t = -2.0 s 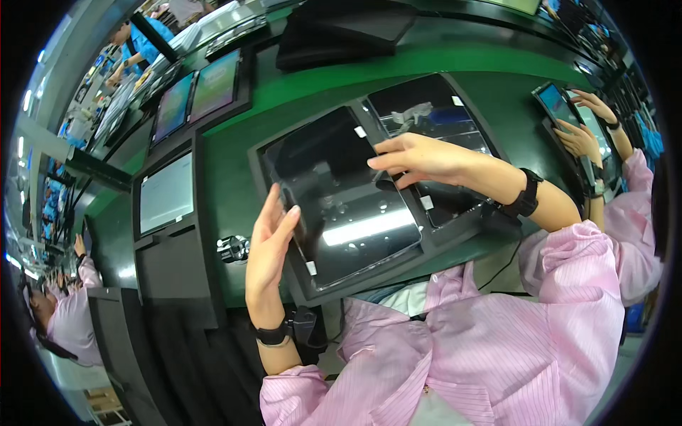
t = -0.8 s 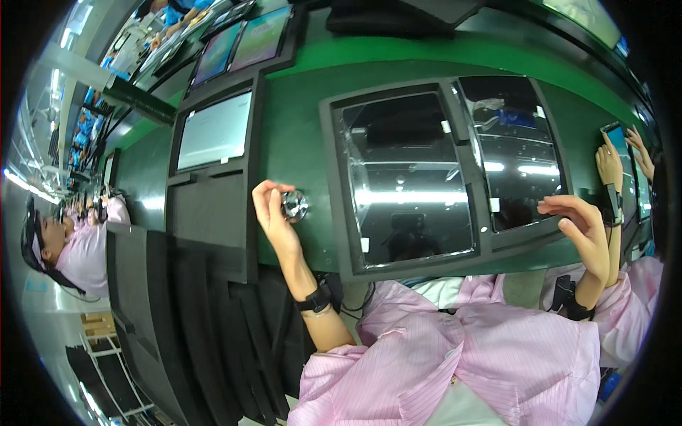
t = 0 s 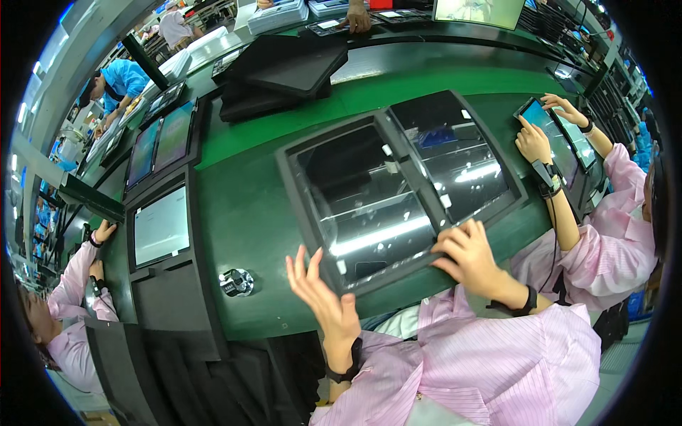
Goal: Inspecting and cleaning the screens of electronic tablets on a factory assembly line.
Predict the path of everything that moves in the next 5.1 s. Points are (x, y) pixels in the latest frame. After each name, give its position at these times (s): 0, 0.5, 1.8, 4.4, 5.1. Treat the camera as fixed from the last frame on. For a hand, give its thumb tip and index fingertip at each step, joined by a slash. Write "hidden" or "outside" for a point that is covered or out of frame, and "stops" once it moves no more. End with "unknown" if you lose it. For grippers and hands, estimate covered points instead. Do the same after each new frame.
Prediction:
black foam two-slot tray: (410, 181) (415, 126) (237, 132) stops
tablet with protective film: (362, 202) (373, 131) (202, 150) stops
tablet with protective film: (453, 154) (450, 105) (270, 113) stops
stack of black foam trays: (170, 378) (170, 378) (170, 378) (196, 410) (198, 409)
left hand: (353, 293)/(318, 252) (342, 288)/(326, 250) (286, 313)/(279, 301) outside outside
right hand: (438, 264)/(440, 251) (447, 183)/(451, 170) (299, 141)/(313, 140) (246, 279)/(239, 274) (212, 365)/(212, 350)

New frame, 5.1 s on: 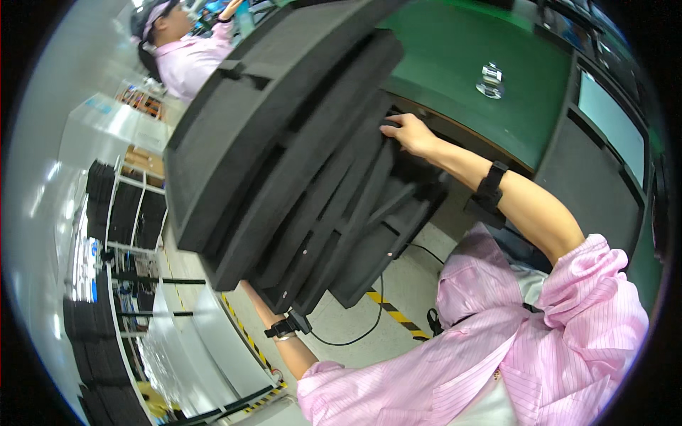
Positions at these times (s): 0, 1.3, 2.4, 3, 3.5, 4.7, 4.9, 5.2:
gray tablet with protective film: (614, 122) (614, 122) (623, 116) hidden hidden (627, 104) (621, 73) (626, 130)
stack of black foam trays: (293, 165) (422, 67) stops
left hand: (241, 279)/(253, 265) (481, 273)/(464, 236) unknown
right hand: (380, 129)/(385, 125) (618, 276)/(615, 243) (640, 142)/(636, 121) unknown

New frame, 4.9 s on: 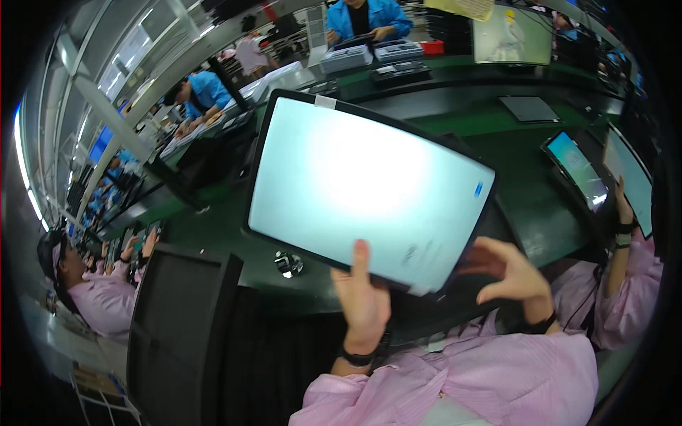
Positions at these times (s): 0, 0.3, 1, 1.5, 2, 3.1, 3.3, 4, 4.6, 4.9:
gray tablet with protective film: (368, 192) (391, 242) (450, 246) (450, 244) (447, 242) (466, 241) (493, 234) (494, 229) (477, 240) (437, 251)
left hand: (359, 245)/(356, 231) (272, 335)/(336, 272) (403, 290)/(419, 237) (407, 290)/(420, 238) (407, 327)/(399, 265) (480, 285)/(427, 213) (505, 280)/(468, 238) (495, 281)/(495, 274) (421, 266)/(410, 258) (401, 261)/(392, 261)
right hand: (474, 291)/(463, 233) (490, 221)/(484, 205) (485, 207)/(474, 204) (483, 207)/(475, 207) (495, 200)/(494, 196) (486, 218)/(487, 211) (484, 214)/(477, 214) (484, 208)/(474, 213) (539, 217)/(516, 222) (471, 185)/(465, 179)

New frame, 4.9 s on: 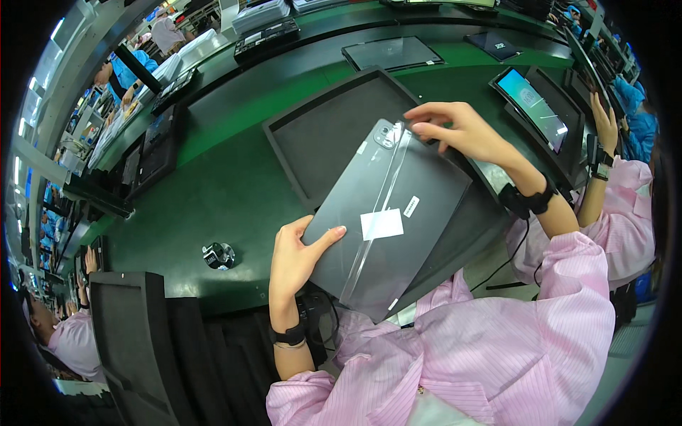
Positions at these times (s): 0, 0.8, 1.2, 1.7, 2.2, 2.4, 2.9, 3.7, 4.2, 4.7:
gray tablet with protective film: (386, 218) (389, 221) (386, 221) (385, 221) (378, 220) (380, 221) (373, 222) (377, 235) (314, 220) (412, 209)
tablet with lit white screen: (391, 53) (391, 53) (391, 53) (391, 53) (391, 53) (391, 53) (320, 73) (321, 84) (319, 143) (319, 143)
left hand: (343, 231)/(333, 232) (360, 251)/(334, 207) (348, 247)/(333, 232) (334, 239)/(320, 239) (316, 228)/(307, 229) (317, 228)/(306, 223) (306, 253)/(314, 250) (323, 304)/(314, 269) (282, 320)/(261, 288) (279, 284)/(226, 229)
right hand: (420, 129)/(411, 123) (412, 143)/(412, 140) (430, 139)/(430, 136) (409, 128)/(411, 128) (382, 128)/(388, 127) (379, 122)/(386, 114) (327, 79)/(327, 55) (319, 63)/(306, 36) (344, 50)/(333, 55) (468, 165)/(437, 152)

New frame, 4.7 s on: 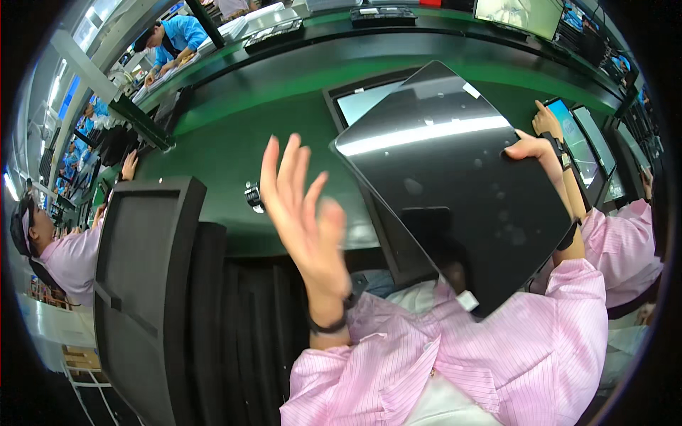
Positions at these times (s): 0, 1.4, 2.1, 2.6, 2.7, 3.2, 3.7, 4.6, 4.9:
gray tablet with protective film: (458, 181) (454, 162) (436, 176) (436, 177) (436, 177) (440, 177) (442, 183) (442, 188) (445, 192)
left hand: (343, 199)/(296, 146) (405, 214)/(377, 147) (402, 230)/(374, 179) (426, 243)/(395, 176) (425, 242)/(392, 177) (386, 250)/(396, 231) (381, 293)/(395, 233) (371, 320)/(397, 256) (370, 315)/(394, 250)
right hand: (512, 149)/(486, 136) (511, 137)/(501, 130) (473, 148)/(473, 147) (470, 148)/(465, 148) (471, 147)/(467, 146) (486, 144)/(483, 133) (489, 147)/(481, 133) (488, 150)/(477, 133) (493, 156)/(480, 137)

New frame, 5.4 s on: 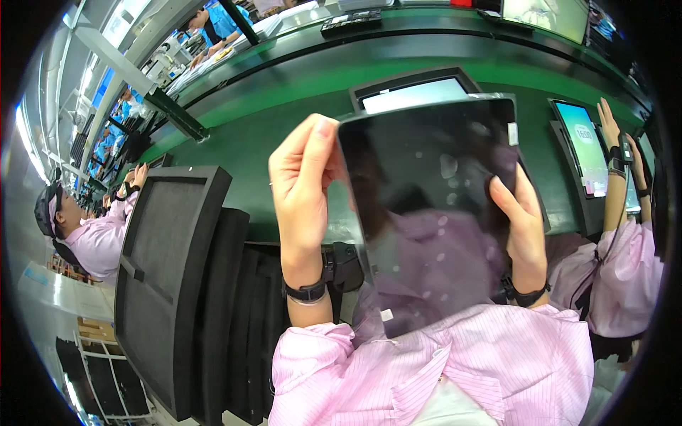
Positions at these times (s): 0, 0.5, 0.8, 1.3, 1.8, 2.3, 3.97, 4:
gray tablet with protective film: (428, 208) (546, 245) (534, 244) (496, 218) (542, 191) (532, 246) (365, 294) (362, 299)
left hand: (333, 126)/(356, 120) (422, 179)/(438, 216) (367, 191)/(390, 221) (370, 101)/(387, 128) (545, 281)/(525, 247) (554, 170)/(547, 205) (224, 318)/(294, 305) (225, 317)/(294, 306)
right hand: (491, 180)/(484, 148) (517, 122)/(515, 188) (507, 125)/(517, 196) (494, 83)/(496, 120) (555, 94)/(537, 123) (553, 86)/(528, 143) (343, 169)/(344, 155) (323, 162)/(328, 153)

